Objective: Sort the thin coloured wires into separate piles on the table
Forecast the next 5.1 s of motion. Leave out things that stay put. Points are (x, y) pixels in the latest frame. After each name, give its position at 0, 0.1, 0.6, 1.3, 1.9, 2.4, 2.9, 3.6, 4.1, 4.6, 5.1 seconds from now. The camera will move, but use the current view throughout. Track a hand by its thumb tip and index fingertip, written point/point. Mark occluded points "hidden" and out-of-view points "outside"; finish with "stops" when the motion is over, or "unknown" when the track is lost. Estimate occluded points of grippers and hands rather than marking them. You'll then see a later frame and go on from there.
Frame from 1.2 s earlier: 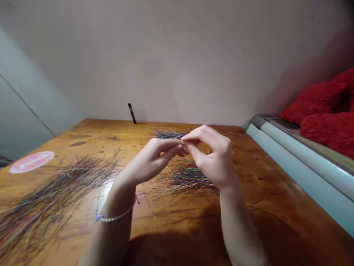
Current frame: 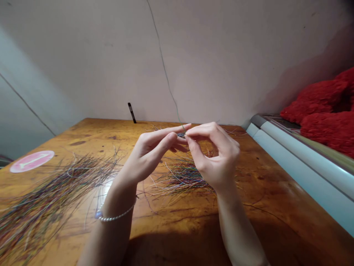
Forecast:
thin green wire: (164, 66) (147, 66) (116, 141) (133, 175) hidden hidden hidden hidden hidden hidden hidden
left hand: (179, 136)/(192, 128) (179, 136)/(192, 129) (178, 141)/(184, 135) (175, 143)/(178, 145) (176, 147)/(179, 146) (160, 140)/(163, 142) (118, 143)/(120, 143) (114, 154)/(118, 152) (113, 154)/(117, 151) unknown
right hand: (192, 138)/(186, 139) (192, 138)/(186, 140) (191, 138)/(185, 141) (183, 141)/(181, 144) (183, 143)/(180, 146) (179, 145)/(179, 142) (174, 163)/(172, 157) (174, 174)/(164, 173) (169, 176)/(164, 177) (165, 170)/(160, 168) (163, 146)/(164, 136)

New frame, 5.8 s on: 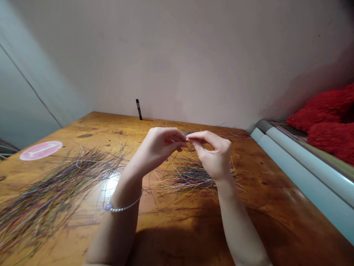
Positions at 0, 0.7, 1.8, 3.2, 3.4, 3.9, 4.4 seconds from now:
thin dark wire: (187, 141) hidden (196, 138) (109, 109) (189, 143) hidden hidden
left hand: (185, 145)/(188, 145) (192, 145)/(209, 124) (198, 144)/(197, 142) (193, 138)/(179, 131) (191, 144)/(183, 140) (187, 156)/(184, 162) (189, 151)/(184, 158)
right hand: (191, 139)/(186, 140) (200, 139)/(189, 144) (201, 139)/(199, 134) (198, 136)/(202, 137) (194, 141)/(197, 141) (186, 149)/(184, 145) (186, 148)/(185, 145)

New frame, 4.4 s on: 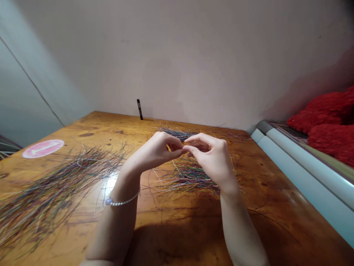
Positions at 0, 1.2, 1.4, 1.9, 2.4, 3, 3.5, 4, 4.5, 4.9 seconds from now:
thin white wire: hidden hidden hidden hidden hidden hidden (181, 164) (187, 160) (191, 157) (183, 141)
left hand: (187, 150)/(183, 157) (131, 135)/(135, 135) (124, 138)/(130, 136) (136, 145)/(139, 142) (155, 162)/(157, 159) (163, 153)/(165, 153) (177, 137)/(175, 137) (177, 135)/(179, 134) (173, 130)/(173, 124) (167, 124)/(168, 120)
right hand: (185, 147)/(183, 145) (174, 164)/(171, 156) (173, 169)/(170, 155) (176, 172)/(169, 167) (178, 166)/(170, 162) (179, 156)/(172, 156) (181, 145)/(176, 144) (183, 141)/(181, 136) (183, 143)/(182, 143) (188, 141)/(188, 140)

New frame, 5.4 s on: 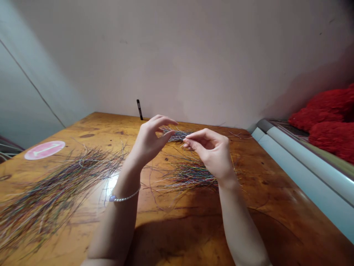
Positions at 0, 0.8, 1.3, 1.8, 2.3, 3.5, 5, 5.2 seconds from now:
thin white wire: (183, 140) (190, 145) (188, 138) (176, 136) (182, 128) (167, 167) (178, 172) (178, 171)
left hand: (176, 133)/(179, 128) (187, 143)/(190, 137) (187, 139)/(183, 137) (187, 137)/(188, 137) (183, 133)/(182, 135) (186, 139)/(182, 143) (190, 146)/(182, 157) (191, 147)/(182, 158)

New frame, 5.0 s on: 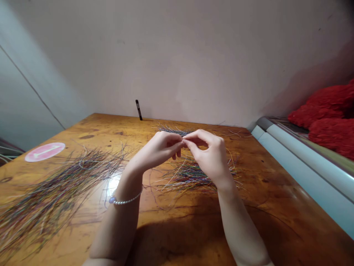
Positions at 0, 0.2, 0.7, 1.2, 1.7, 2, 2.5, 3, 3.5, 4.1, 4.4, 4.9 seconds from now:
thin white wire: (177, 171) (177, 171) (177, 171) (177, 172) (178, 172) (178, 172) (177, 172) (180, 174) (182, 173) (180, 169) (183, 169) (185, 168)
left hand: (189, 145)/(181, 157) (189, 146)/(181, 158) (188, 147)/(180, 158) (183, 149)/(180, 158) (185, 148)/(180, 158) (186, 148)/(182, 157) (186, 148)/(182, 156) (179, 151)/(178, 159) (179, 154)/(178, 161) (186, 145)/(177, 157) stops
right hand: (186, 140)/(182, 143) (186, 140)/(182, 143) (186, 141)/(181, 144) (185, 141)/(181, 144) (185, 142)/(180, 144) (184, 143)/(180, 145) (185, 143)/(180, 145) (181, 145)/(178, 148) (182, 146)/(179, 150) (186, 142)/(182, 144) (189, 140)/(184, 143) (195, 136)/(191, 137)

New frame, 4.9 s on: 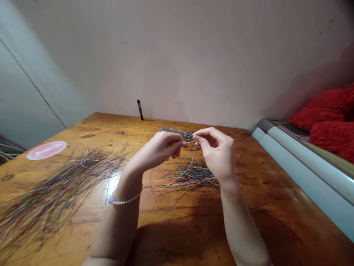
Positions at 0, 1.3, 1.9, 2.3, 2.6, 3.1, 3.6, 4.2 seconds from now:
thin white wire: (187, 168) (172, 115) (167, 141) (143, 168) (152, 175) (176, 174) (191, 145) hidden
left hand: (186, 144)/(180, 156) (191, 140)/(199, 130) (189, 136)/(192, 132) (192, 141)/(193, 141) (190, 145)/(190, 148) (191, 152)/(187, 151) (194, 147)/(191, 152) (181, 146)/(180, 151)
right hand: (197, 137)/(193, 138) (205, 133)/(206, 132) (206, 132)/(208, 131) (199, 135)/(201, 134) (196, 139)/(197, 137) (194, 141)/(194, 140) (199, 141)/(192, 141) (190, 141)/(187, 140)

